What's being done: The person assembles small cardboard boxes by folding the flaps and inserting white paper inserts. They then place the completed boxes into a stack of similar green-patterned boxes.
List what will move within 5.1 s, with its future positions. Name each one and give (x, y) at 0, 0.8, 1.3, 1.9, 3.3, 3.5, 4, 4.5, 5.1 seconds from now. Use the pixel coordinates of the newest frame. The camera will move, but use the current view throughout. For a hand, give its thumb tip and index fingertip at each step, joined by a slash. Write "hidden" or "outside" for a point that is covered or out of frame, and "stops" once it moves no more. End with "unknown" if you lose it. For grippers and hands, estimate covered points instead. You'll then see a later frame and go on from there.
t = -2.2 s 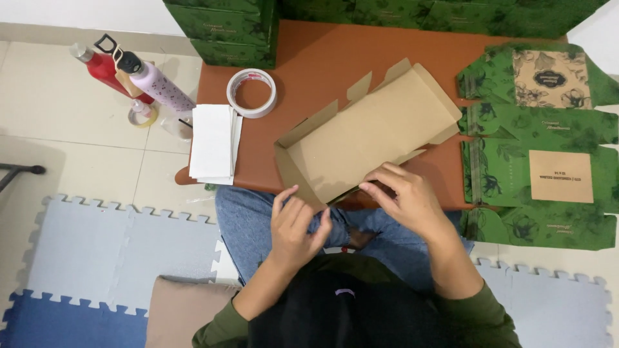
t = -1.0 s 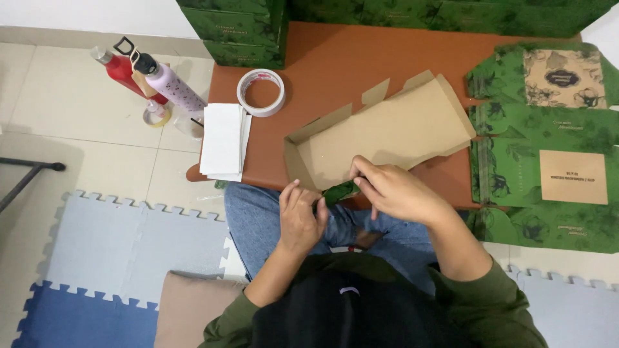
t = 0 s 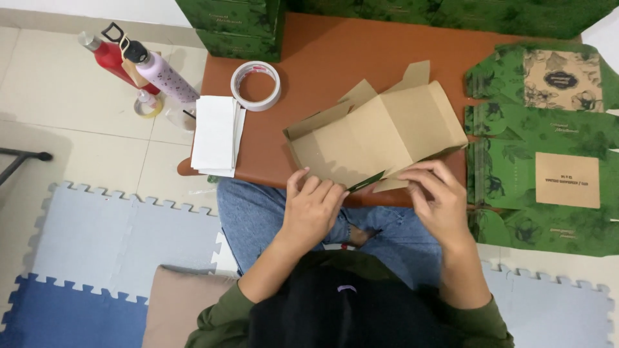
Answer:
green patterned cardboard box: (375, 135) (378, 123) (379, 114) (382, 112) (391, 127) (399, 115) stops
white paper insert: (215, 133) (215, 133) (215, 133) (215, 133) (215, 133) (215, 133) (215, 133) (209, 128) (212, 154)
left hand: (347, 190)/(341, 192) (323, 188)/(318, 163) (366, 219)/(385, 206) (353, 143)/(355, 139) (366, 201)/(353, 176) (351, 182)/(342, 179) (199, 172)/(195, 158) (187, 178)/(182, 157) (212, 170)/(153, 147)
right hand: (408, 178)/(396, 178) (395, 171)/(380, 169) (393, 187)/(388, 170) (389, 180)/(385, 177) (401, 197)/(407, 192) (393, 188)/(399, 185) (277, 201)/(271, 196) (205, 160)/(204, 162) (233, 149)/(225, 147)

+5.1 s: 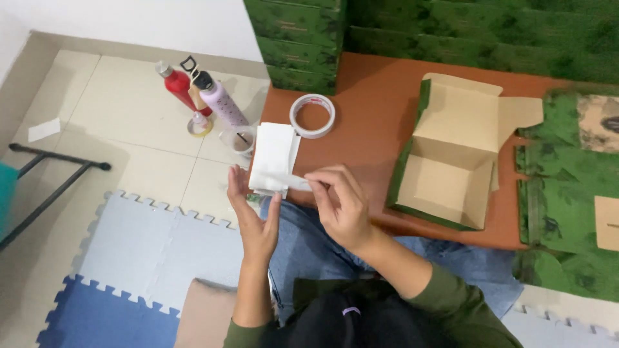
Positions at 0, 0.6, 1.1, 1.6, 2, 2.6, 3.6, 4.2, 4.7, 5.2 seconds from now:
green patterned cardboard box: (455, 155) (455, 155) (450, 151) (449, 149) (467, 152) (464, 184) (469, 186) (464, 179) (464, 179) (472, 180)
white paper insert: (288, 181) (458, 186) (442, 181) (441, 178) (449, 186) (449, 186) (449, 186) (449, 186) hidden hidden
left hand: (277, 194)/(230, 171) (438, 166)/(441, 161) (415, 160)/(426, 161) (419, 158)/(419, 161) (455, 133)/(458, 120) (406, 164)/(414, 139) (408, 195)/(409, 159) (403, 158)/(414, 137) (406, 176)/(420, 142) (405, 190)/(428, 164)
right hand: (311, 179)/(305, 177) (484, 197)/(481, 195) (465, 173)/(465, 189) (456, 175)/(459, 174) (540, 120)/(567, 88) (536, 198)/(533, 160) (511, 232)/(514, 203) (530, 209)/(514, 179) (513, 213)/(504, 181) (519, 223)/(519, 194)

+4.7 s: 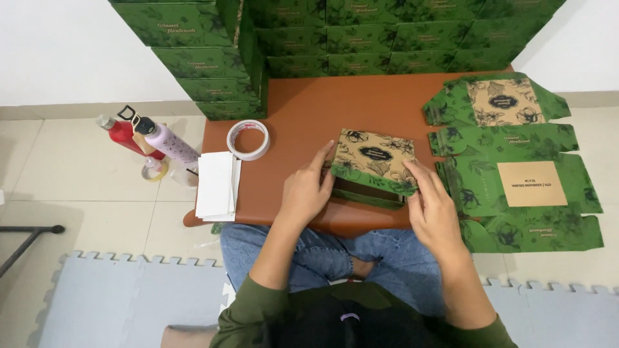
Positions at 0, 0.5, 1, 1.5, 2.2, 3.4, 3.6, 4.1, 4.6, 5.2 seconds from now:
green patterned cardboard box: (372, 166) (373, 167) (377, 168) (374, 174) (374, 174) outside outside outside outside outside
left hand: (328, 174)/(333, 143) (325, 185)/(338, 159) (348, 202)/(350, 175) (350, 205)/(350, 197) (344, 207)/(341, 200) (117, 30)/outside outside outside outside (382, 202)/(380, 174)
right hand: (416, 187)/(402, 162) (423, 195)/(416, 170) (410, 199)/(412, 184) (412, 203)/(411, 198) (416, 203)/(414, 198) (265, 43)/(272, 4) outside outside (219, 30)/outside (380, 209)/(383, 184)

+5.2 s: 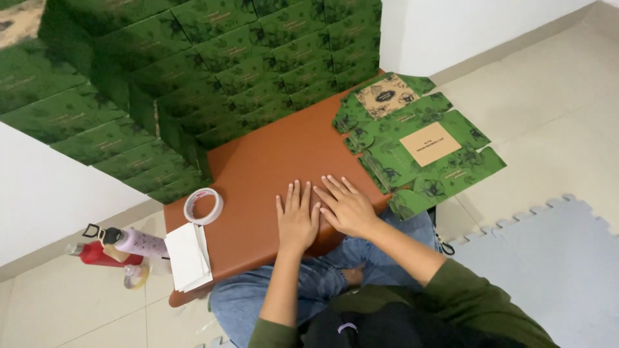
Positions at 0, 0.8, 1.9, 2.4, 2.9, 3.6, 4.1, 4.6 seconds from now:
green patterned cardboard box blank: (416, 137) (416, 137) (416, 137) (417, 133) (347, 123) (307, 179) (296, 180) (298, 176)
left hand: (319, 206)/(310, 185) (406, 206)/(381, 164) (403, 203)/(373, 162) (402, 202)/(364, 161) (376, 236)/(337, 187) (270, 208)/(278, 202) (292, 251)/(290, 231) (278, 210)/(268, 204)
right hand: (321, 212)/(314, 191) (418, 217)/(414, 189) (416, 210)/(407, 191) (466, 155)/(457, 152) (419, 132)/(428, 157) (344, 217)/(355, 194) (346, 243)/(345, 209) (327, 189)/(325, 175)

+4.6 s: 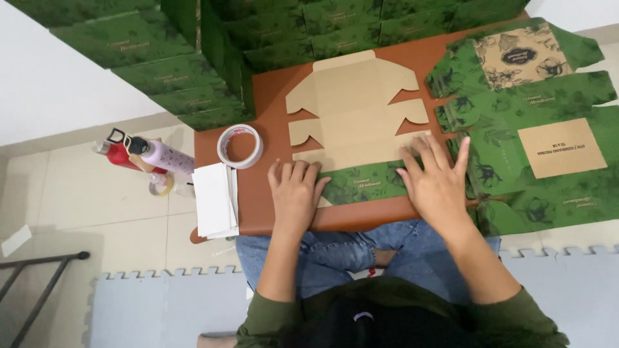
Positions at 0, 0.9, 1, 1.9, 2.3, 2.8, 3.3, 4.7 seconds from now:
green patterned cardboard box blank: (360, 135) (365, 156) (364, 166) (366, 154) (364, 157) (357, 168) (356, 170) (326, 193)
left hand: (329, 178)/(318, 167) (326, 236)/(329, 206) (310, 236)/(322, 220) (303, 172)/(292, 145) (292, 149)/(293, 130) (354, 181)/(330, 151) (355, 183)/(331, 153) (307, 226)/(321, 218)
right hand: (398, 169)/(402, 151) (408, 232)/(396, 193) (427, 231)/(399, 209) (324, 203)/(324, 168) (382, 180)/(372, 153) (377, 207)/(416, 162) (365, 153)/(375, 126) (364, 216)/(353, 194)

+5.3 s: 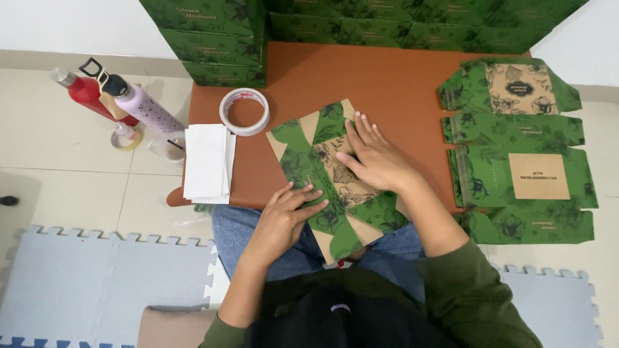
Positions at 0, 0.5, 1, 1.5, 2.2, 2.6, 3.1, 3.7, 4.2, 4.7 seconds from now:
green patterned cardboard box blank: (337, 179) (348, 170) (365, 111) (368, 126) (365, 129) (364, 133) (363, 130) (357, 129) (363, 127) (362, 126)
left hand: (307, 213)/(326, 204) (353, 220)/(361, 199) (369, 173)/(369, 138) (336, 205)/(344, 202) (345, 211)/(352, 194) (319, 196)/(311, 176) (344, 189)/(335, 190) (347, 188)/(330, 190) (341, 194)/(335, 173) (345, 129)/(326, 115)
right hand: (336, 158)/(347, 126) (412, 146)/(407, 138) (407, 93)/(404, 65) (426, 203)/(413, 199) (401, 205)/(388, 193) (397, 204)/(387, 197) (396, 202)/(403, 181) (394, 151)/(382, 128) stops

